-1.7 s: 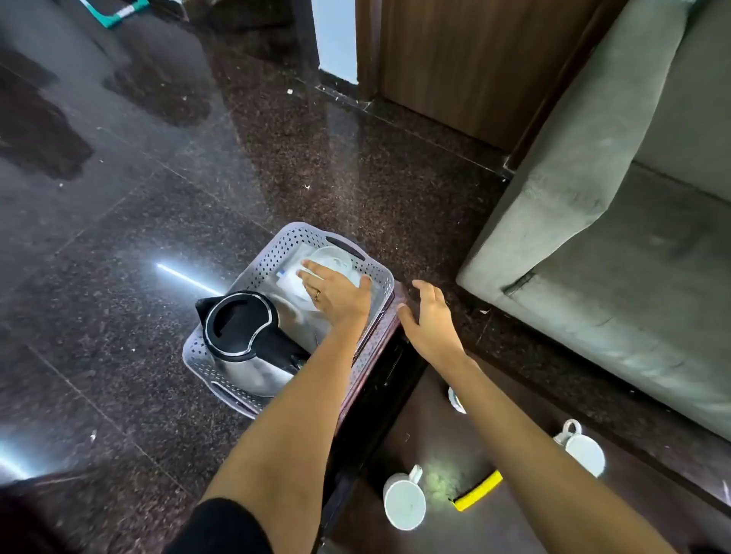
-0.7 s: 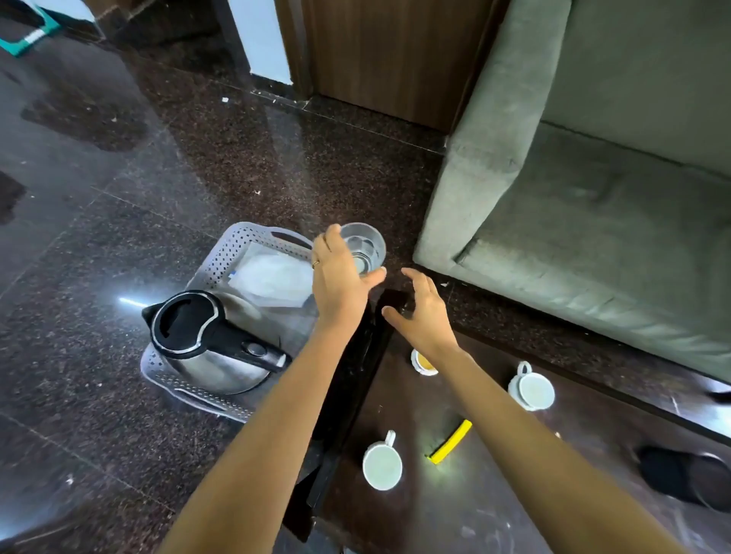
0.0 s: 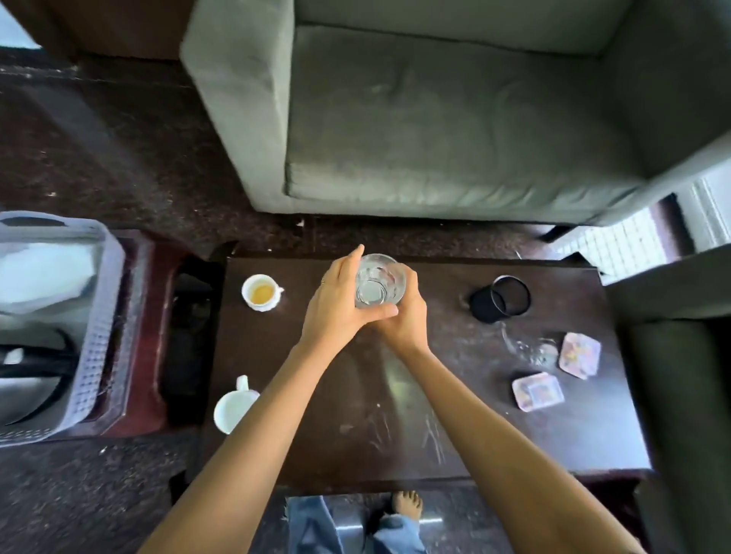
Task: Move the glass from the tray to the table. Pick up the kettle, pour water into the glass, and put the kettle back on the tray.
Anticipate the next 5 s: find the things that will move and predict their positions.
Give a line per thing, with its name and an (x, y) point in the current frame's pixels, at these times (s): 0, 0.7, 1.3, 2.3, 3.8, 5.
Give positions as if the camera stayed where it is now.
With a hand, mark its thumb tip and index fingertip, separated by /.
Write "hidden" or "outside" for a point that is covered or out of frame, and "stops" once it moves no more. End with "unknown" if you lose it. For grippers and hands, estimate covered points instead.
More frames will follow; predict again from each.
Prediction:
clear drinking glass: (378, 282) (429, 304) (430, 303) (424, 306) stops
steel kettle with black handle: (25, 371) (25, 371) (25, 371) (25, 371) (74, 287) (463, 328)
left hand: (396, 308)/(361, 248) (401, 327)/(394, 319) (403, 322)/(397, 317) (215, 340)/(217, 330) outside (484, 357)/(434, 325)
right hand: (358, 303)/(385, 270) (414, 324)/(440, 296) (415, 323)/(441, 296) (252, 301)/(262, 256) outside (569, 323)/(565, 371)

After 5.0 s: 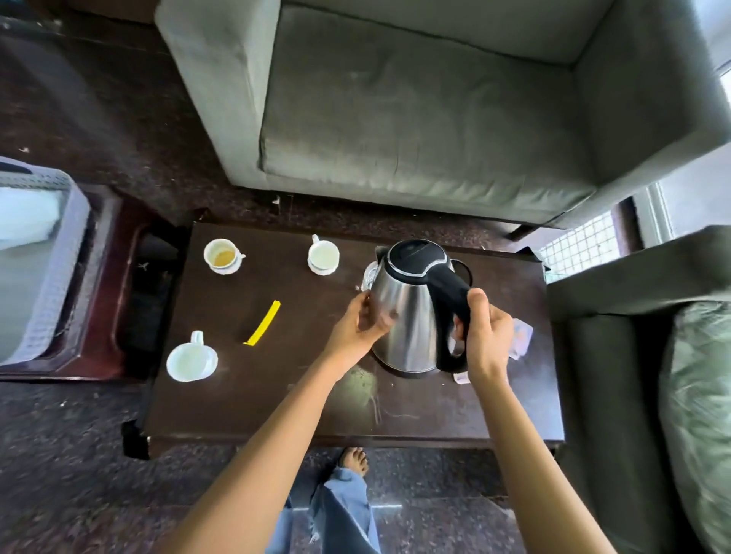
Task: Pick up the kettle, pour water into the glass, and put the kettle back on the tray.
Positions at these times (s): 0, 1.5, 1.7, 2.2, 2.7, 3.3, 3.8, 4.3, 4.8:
steel kettle with black handle: (416, 308) (435, 321) (435, 319) (437, 315) (439, 318) stops
left hand: (402, 316)/(373, 293) (420, 318)/(404, 324) (419, 315)/(404, 326) (420, 306)/(410, 325) (421, 308)/(412, 325) (427, 308)/(416, 327) stops
right hand: (473, 290)/(464, 329) (446, 259)/(444, 291) (438, 257)/(441, 286) (431, 267)/(445, 276) stops

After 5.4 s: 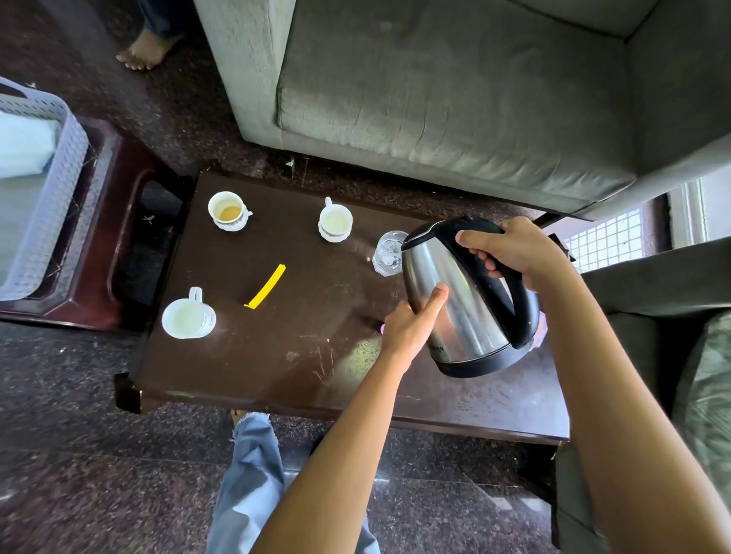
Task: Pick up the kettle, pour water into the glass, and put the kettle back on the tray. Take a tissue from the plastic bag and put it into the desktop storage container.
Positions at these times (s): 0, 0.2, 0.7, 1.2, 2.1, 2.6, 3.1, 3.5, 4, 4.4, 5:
steel kettle with black handle: (464, 297) (464, 296) (466, 296) (464, 297) (454, 302) (335, 211) (35, 140) outside outside outside outside
left hand: (444, 285)/(429, 308) (445, 283)/(429, 307) (447, 284)/(432, 308) (445, 284)/(429, 308) (455, 320)/(402, 279) (258, 236)/(234, 221) outside outside outside outside (50, 242)/(58, 235)
right hand: (455, 236)/(474, 249) (456, 235)/(476, 246) (458, 234)/(477, 247) (457, 236)/(473, 248) (493, 304)/(502, 328) (363, 225)/(383, 251) outside/(35, 157) outside outside outside (46, 163)/(39, 163)

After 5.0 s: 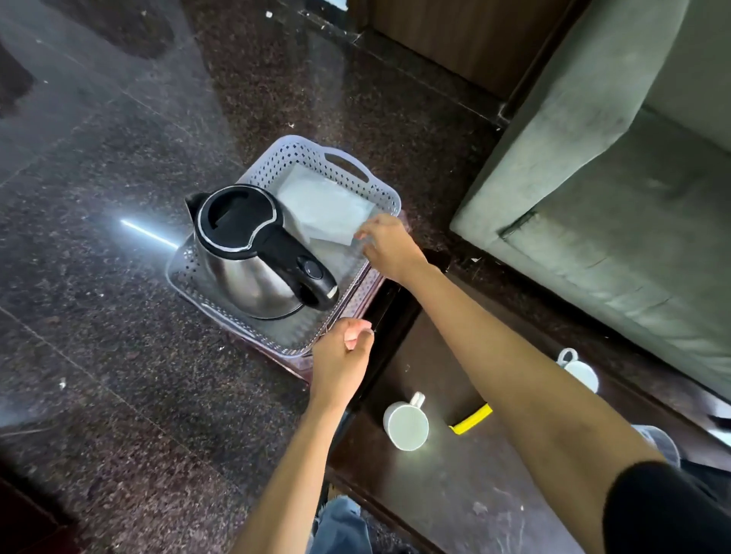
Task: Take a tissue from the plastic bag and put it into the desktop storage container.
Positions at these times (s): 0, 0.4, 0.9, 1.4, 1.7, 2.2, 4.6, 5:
clear plastic bag with blue zip: (323, 206) (322, 201) (383, 158) (546, 336) (598, 443) (622, 511) (576, 548) (558, 538)
stack of white tissues: hidden hidden hidden (544, 321) (601, 428) hidden (519, 505) (506, 499)
left hand: (364, 331)/(368, 324) (375, 313)/(381, 308) (396, 293)/(398, 284) (524, 348)/(509, 348) (551, 444)/(548, 437) (598, 496)/(598, 501) (501, 504)/(492, 488) (481, 475)/(478, 476)
right hand: (368, 246)/(357, 241) (346, 247)/(353, 246) (398, 207)/(399, 196) (552, 388)/(574, 359) (610, 493)/(620, 467) (615, 524)/(612, 491) unknown

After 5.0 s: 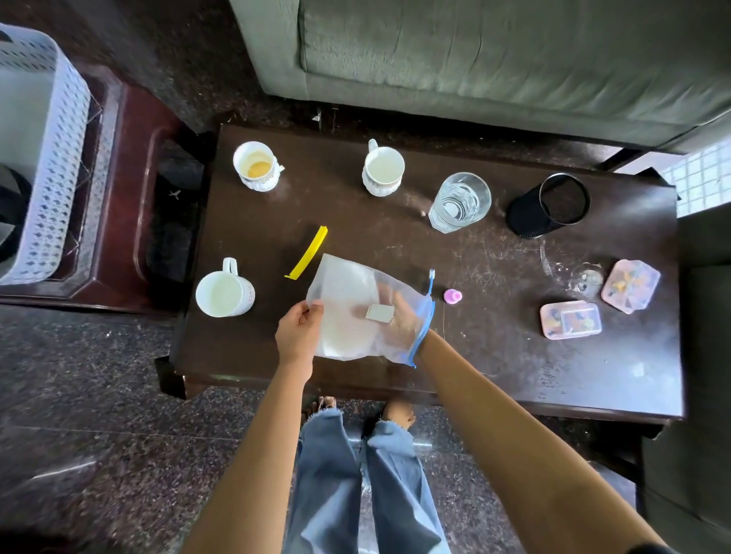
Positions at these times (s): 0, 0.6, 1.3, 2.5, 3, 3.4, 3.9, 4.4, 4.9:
clear plastic bag with blue zip: (370, 311) (368, 293) (291, 255) (335, 301) stops
stack of white tissues: (346, 308) (352, 292) (408, 293) (414, 287) (420, 277) (425, 269) (420, 249) (431, 257) (417, 259)
left hand: (319, 301)/(322, 304) (312, 280)/(321, 280) (224, 246)/(233, 246) (319, 359)/(257, 352) (383, 301)/(377, 290) (406, 272)/(410, 266) (406, 260)/(425, 259) (390, 246)/(398, 242) (384, 243)/(395, 236)
right hand: (364, 292)/(356, 297) (373, 279)/(358, 279) (412, 291)/(432, 272) (407, 315)/(438, 314) (414, 309)/(423, 311) (401, 310)/(411, 304) (413, 282)/(438, 252) (471, 274)/(472, 271) (500, 259)/(500, 236)

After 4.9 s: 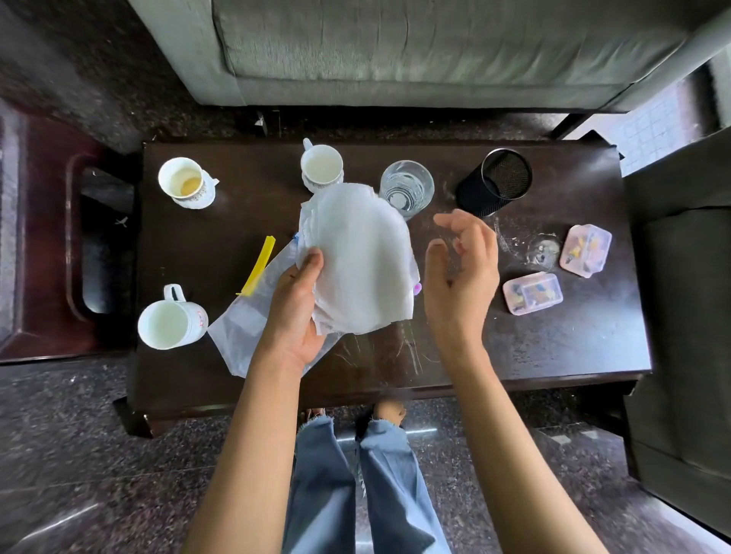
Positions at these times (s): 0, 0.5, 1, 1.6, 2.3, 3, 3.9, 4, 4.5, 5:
stack of white tissues: (359, 258) (352, 231) (357, 250) (355, 258) (345, 239) (348, 236) (351, 236) (349, 236) (352, 223) (349, 242)
left hand: (320, 248)/(333, 238) (343, 250)/(371, 243) (332, 246)/(353, 240) (318, 247)/(337, 234) (329, 243)/(353, 238) (329, 253)/(355, 247) (350, 259)/(361, 238) (352, 255)/(363, 235) (348, 250)/(375, 237) (333, 236)/(347, 227)
right hand: (440, 247)/(437, 223) (339, 268)/(368, 227) (395, 249)/(390, 237) (437, 240)/(432, 222) (346, 283)/(364, 230) (355, 259)/(371, 249) (363, 240)/(362, 255) (349, 234)/(361, 248) (344, 223)/(362, 234) (381, 221)/(384, 247)

